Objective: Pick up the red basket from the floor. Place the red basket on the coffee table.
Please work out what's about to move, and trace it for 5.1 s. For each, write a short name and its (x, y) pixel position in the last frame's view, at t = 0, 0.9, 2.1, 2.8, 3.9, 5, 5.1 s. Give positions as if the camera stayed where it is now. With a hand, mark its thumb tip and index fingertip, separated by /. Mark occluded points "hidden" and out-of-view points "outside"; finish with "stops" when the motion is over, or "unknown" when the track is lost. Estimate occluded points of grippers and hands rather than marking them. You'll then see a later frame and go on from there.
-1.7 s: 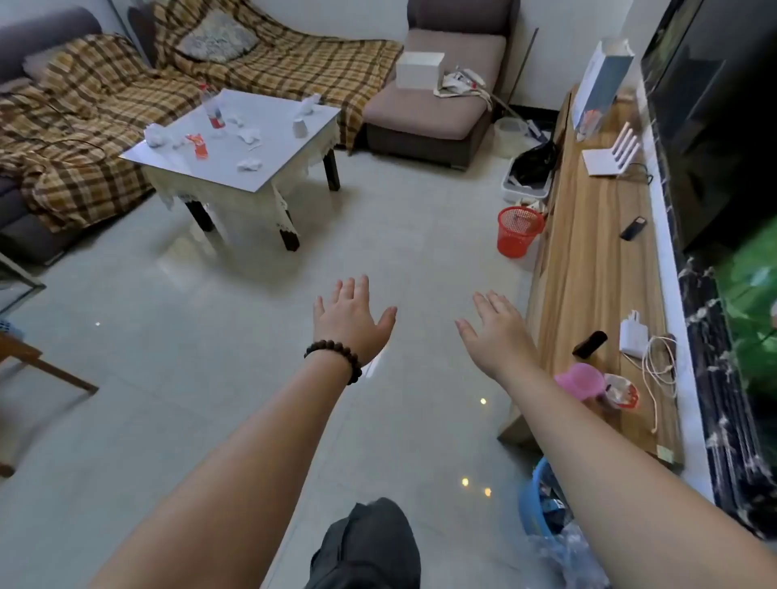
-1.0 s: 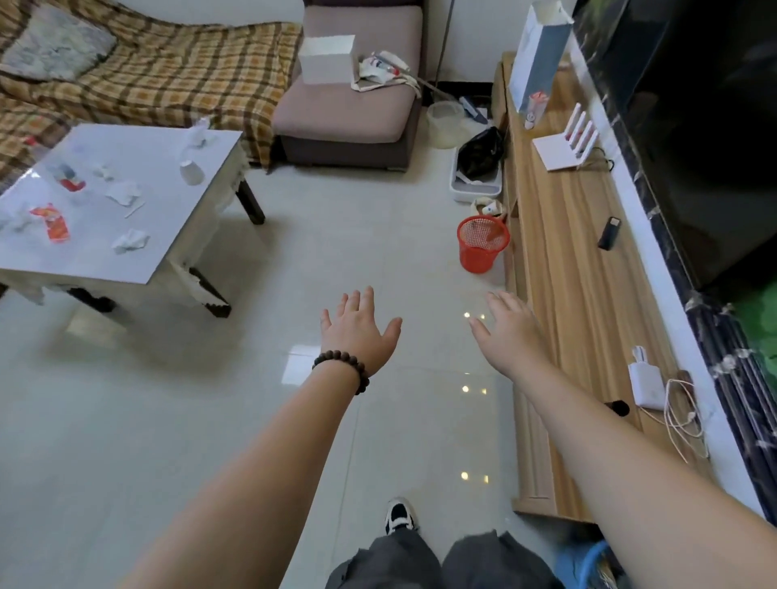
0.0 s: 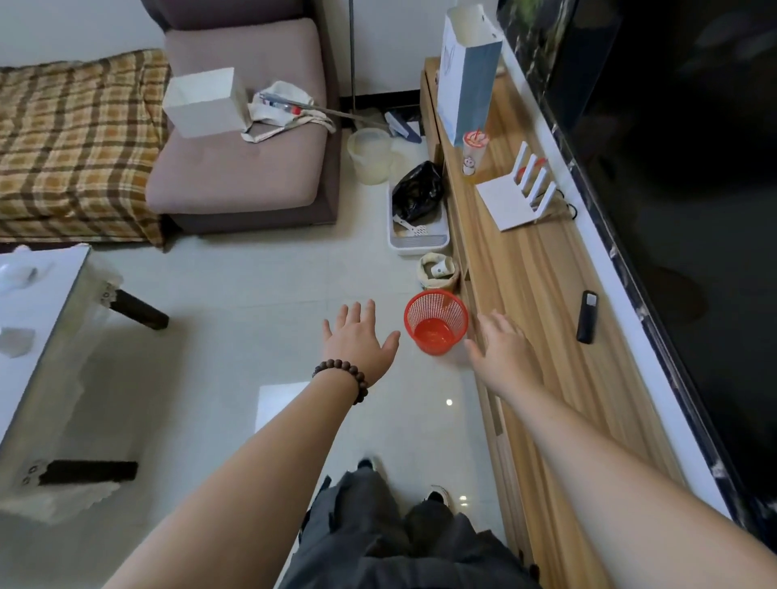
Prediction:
red plastic basket: (436, 322) (436, 322) (433, 307) (385, 186) (68, 352) outside outside
left hand: (393, 328)/(367, 297) (394, 234)/(389, 218) (411, 292)/(406, 285) (335, 175)/(331, 167) (2, 411)/outside outside outside
right hand: (469, 340)/(481, 314) (441, 266)/(458, 257) (450, 307)/(455, 304) (428, 167)/(425, 156) (96, 287)/(73, 287) outside outside

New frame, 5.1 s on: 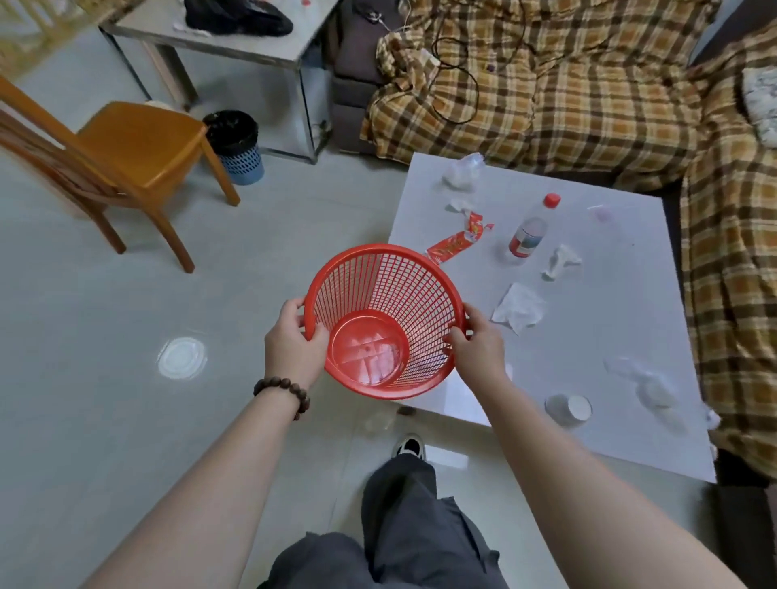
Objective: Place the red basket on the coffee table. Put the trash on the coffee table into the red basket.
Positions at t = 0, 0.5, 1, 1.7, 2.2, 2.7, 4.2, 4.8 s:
red plastic basket: (384, 322) (331, 303) (330, 291) (400, 256) (434, 276) (445, 283) (427, 283) (440, 292)
folded white tissue: (419, 344) (419, 344) (415, 343) (398, 315) (398, 315) (398, 315) hidden hidden
large white tissue: (520, 307) (520, 307) (520, 307) (520, 307) (520, 307) (516, 303) (431, 294) (431, 294)
small flat stick: (485, 332) (485, 332) (485, 332) (485, 332) (485, 332) (485, 332) (476, 327) (484, 282)
left hand: (320, 318)/(311, 297) (285, 302)/(274, 285) (289, 283)/(282, 268) (356, 241)/(358, 222) (394, 262)/(391, 244) (411, 274)/(403, 259) (392, 277)/(382, 262) (398, 287)/(391, 268)
right hand: (455, 324)/(452, 302) (418, 346)/(427, 322) (425, 341)/(421, 341) (417, 268)/(432, 246) (517, 312)/(527, 298) (523, 325)/(513, 316) (494, 333)/(486, 326) (495, 285)/(495, 287)

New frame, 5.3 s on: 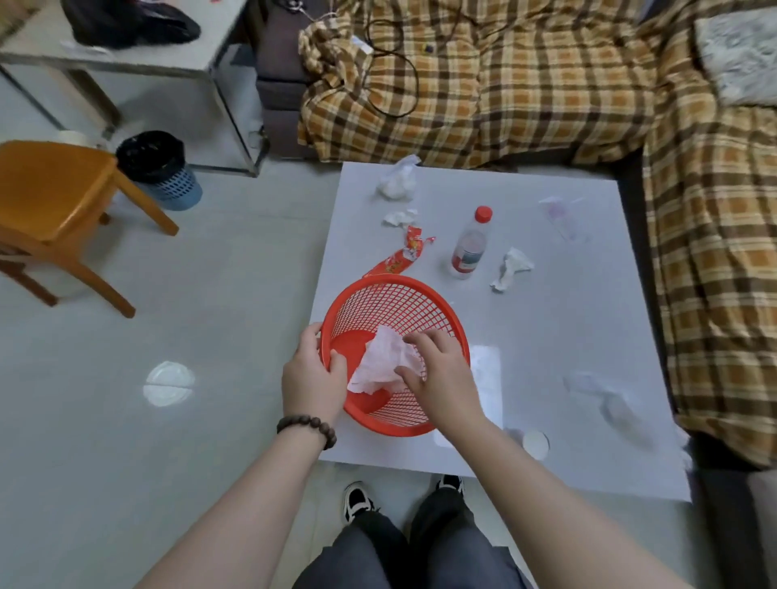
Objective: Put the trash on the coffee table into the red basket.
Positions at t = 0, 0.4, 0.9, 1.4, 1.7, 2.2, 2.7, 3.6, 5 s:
red plastic basket: (392, 352) (418, 374) (444, 418) (490, 420) (548, 423) (556, 402) (593, 405) (665, 428) outside
white paper cup: (532, 444) (532, 444) (518, 444) (511, 385) (474, 412) (481, 428) stops
crumpled clear plastic bag: (611, 403) (611, 403) (611, 403) (611, 403) (611, 403) (611, 403) (620, 397) (662, 382) outside
left hand: (332, 350)/(329, 326) (360, 372)/(354, 348) (396, 436)/(385, 415) (437, 434)/(427, 412) (478, 433)/(469, 406) (498, 407)/(486, 386) (564, 432)/(548, 415) (618, 451)/(603, 429) outside
right hand: (399, 366)/(405, 339) (529, 443)/(537, 409) (538, 461)/(520, 425) (542, 411)/(549, 373) (511, 445)/(505, 384) (646, 425)/(650, 389) (635, 421)/(625, 379) (697, 404)/(681, 370) outside

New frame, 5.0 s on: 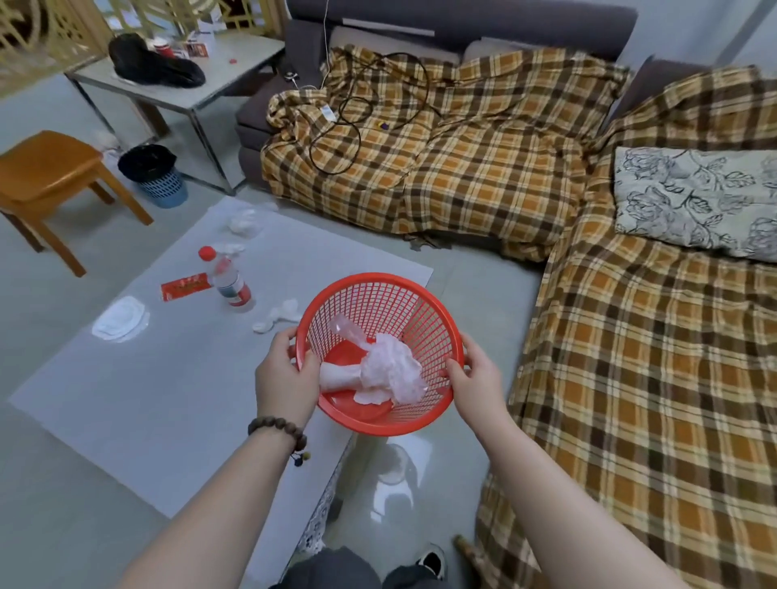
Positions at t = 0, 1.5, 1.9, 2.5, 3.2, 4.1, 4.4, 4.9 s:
red plastic basket: (379, 353) (368, 117) (345, 156) (311, 204) (429, 227) (391, 229) (376, 222) (379, 248)
flat translucent plastic pouch: hidden hidden hidden hidden (351, 226) (379, 158) (375, 148) (266, 100)
left hand: (309, 349)/(308, 330) (350, 129)/(340, 126) (352, 169)/(337, 174) (343, 218)/(334, 226) (465, 205)/(477, 215) (430, 219)/(436, 229) (418, 218)/(420, 221) (416, 237)/(424, 246)
right hand: (449, 361)/(446, 330) (389, 104)/(375, 97) (345, 139)/(328, 138) (282, 186)/(268, 193) (355, 260)/(336, 281) (384, 220)/(374, 241) (385, 223)/(376, 247) (300, 299)/(286, 319)

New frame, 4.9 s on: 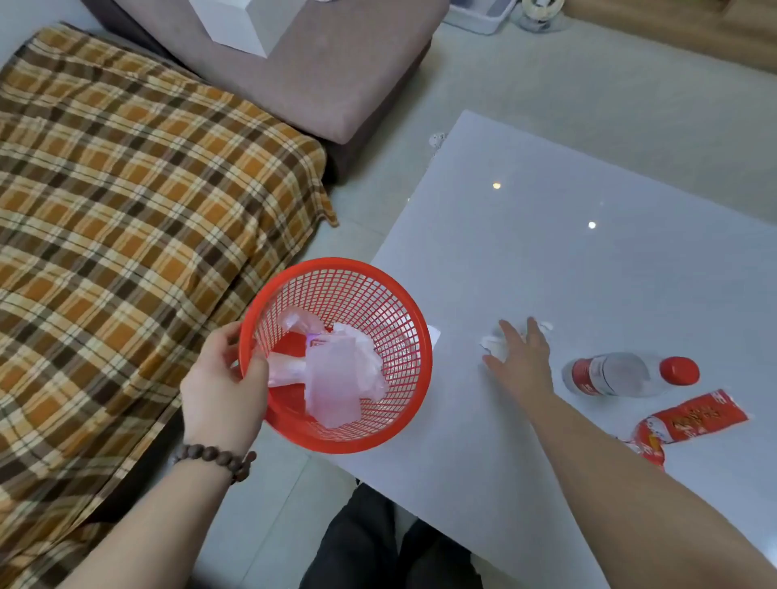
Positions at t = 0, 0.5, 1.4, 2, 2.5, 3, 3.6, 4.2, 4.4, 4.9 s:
red plastic basket: (336, 355) (377, 347) (509, 430) (516, 427) (625, 490) (607, 414) (587, 380) (632, 418) (677, 446) (675, 462)
twisted white tissue: (500, 344) (498, 332) (535, 424) stops
plastic bottle with red cap: (630, 374) (630, 374) (632, 385) (762, 382) (563, 410) (750, 414) stops
red snack wrapper: (686, 423) (686, 423) (686, 423) (686, 423) (686, 423) (686, 423) (675, 421) (707, 433) (601, 420) (585, 425)
left hand: (258, 348)/(248, 323) (307, 340)/(301, 313) (419, 415)/(408, 386) (429, 414)/(414, 378) (505, 421)/(528, 400) (525, 374)/(509, 343) (535, 357)/(524, 329) (568, 389)/(552, 359) (590, 402)/(578, 372) (597, 420)/(575, 386)
right hand: (486, 354)/(501, 323) (503, 331)/(501, 325) (643, 379)/(652, 341) outside (579, 396)/(575, 343) (718, 422)/(768, 365) (639, 439)/(674, 409) (739, 436)/(765, 409) (646, 435)/(654, 390) (703, 511)/(730, 433)

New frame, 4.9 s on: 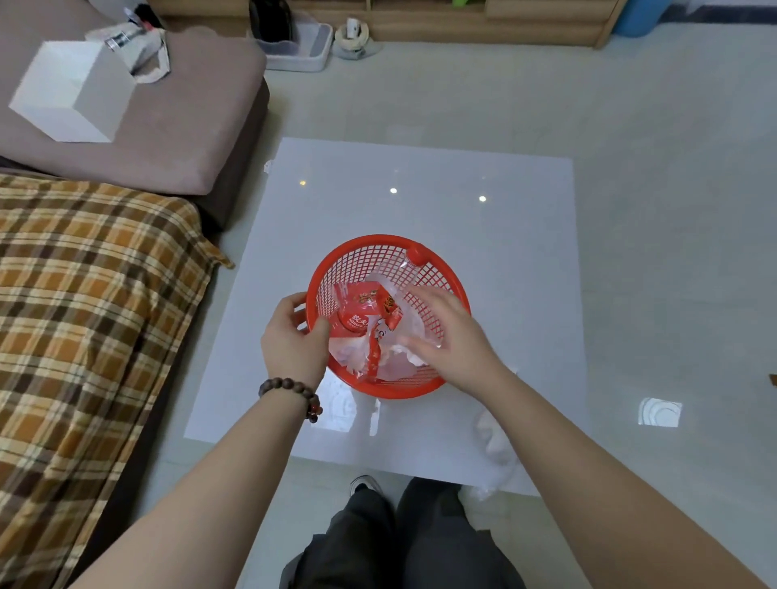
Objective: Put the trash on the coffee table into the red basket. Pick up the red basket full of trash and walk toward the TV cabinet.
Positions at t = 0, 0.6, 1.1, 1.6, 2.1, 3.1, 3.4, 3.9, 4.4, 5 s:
red plastic basket: (387, 316) (385, 318) (385, 329) (394, 331) (388, 349) (359, 337) (394, 332) (616, 387) outside outside
small crumpled white tissue: (484, 373) (479, 372) (458, 307) (442, 357) (442, 357) hidden hidden hidden hidden hidden
clear plastic bag with white contents: (493, 440) (493, 440) (493, 440) (493, 440) (480, 441) (384, 340) (549, 309) stops
left hand: (324, 306)/(312, 292) (332, 309)/(318, 296) (331, 324)/(317, 310) (336, 324)/(321, 310) (334, 339)/(323, 324) (289, 323)/(276, 309) (317, 311)/(305, 295) (520, 349)/(513, 328) outside outside
right hand: (398, 335)/(410, 286) (490, 382)/(481, 364) (445, 320)/(450, 298) (496, 381)/(514, 350) (501, 443)/(494, 423) (377, 358)/(389, 306) (477, 337)/(523, 305) (735, 410)/(722, 373) outside outside

